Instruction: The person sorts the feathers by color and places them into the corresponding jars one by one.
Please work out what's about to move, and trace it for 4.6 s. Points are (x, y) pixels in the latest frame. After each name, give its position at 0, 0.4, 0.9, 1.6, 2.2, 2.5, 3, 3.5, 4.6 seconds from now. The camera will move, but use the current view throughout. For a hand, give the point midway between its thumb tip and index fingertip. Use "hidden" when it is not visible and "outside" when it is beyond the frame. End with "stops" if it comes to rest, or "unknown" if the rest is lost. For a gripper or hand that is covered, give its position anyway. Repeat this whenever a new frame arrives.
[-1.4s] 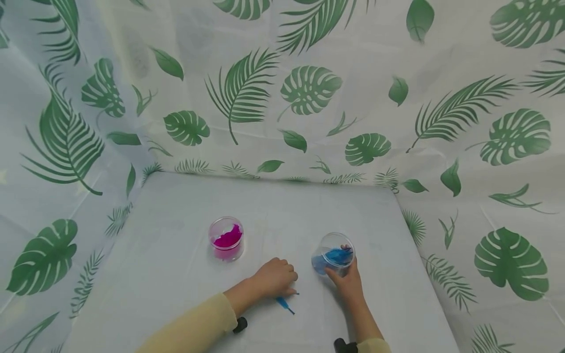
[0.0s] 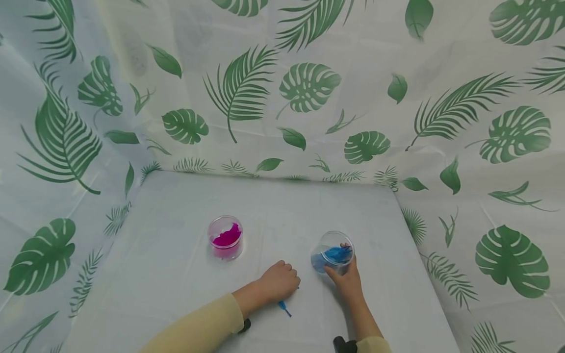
blue feather with dark quill: (299, 275) (300, 269) (309, 225) (336, 225) hidden hidden hidden hidden hidden
left hand: (302, 283) (305, 267) (320, 226) (347, 227) (353, 245) (349, 250) (339, 249) (303, 285) (297, 304)

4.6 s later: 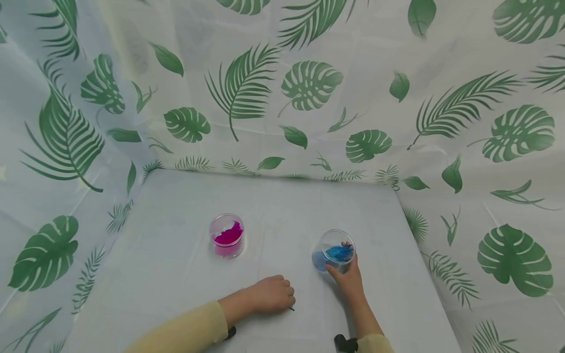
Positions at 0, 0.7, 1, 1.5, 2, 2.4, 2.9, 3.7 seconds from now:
blue feather with dark quill: (291, 309) (294, 304) (293, 288) (290, 257) (301, 232) (337, 225) (348, 239) hidden
left hand: (298, 302) (300, 297) (300, 290) (304, 260) (316, 233) (349, 228) (360, 240) (351, 247)

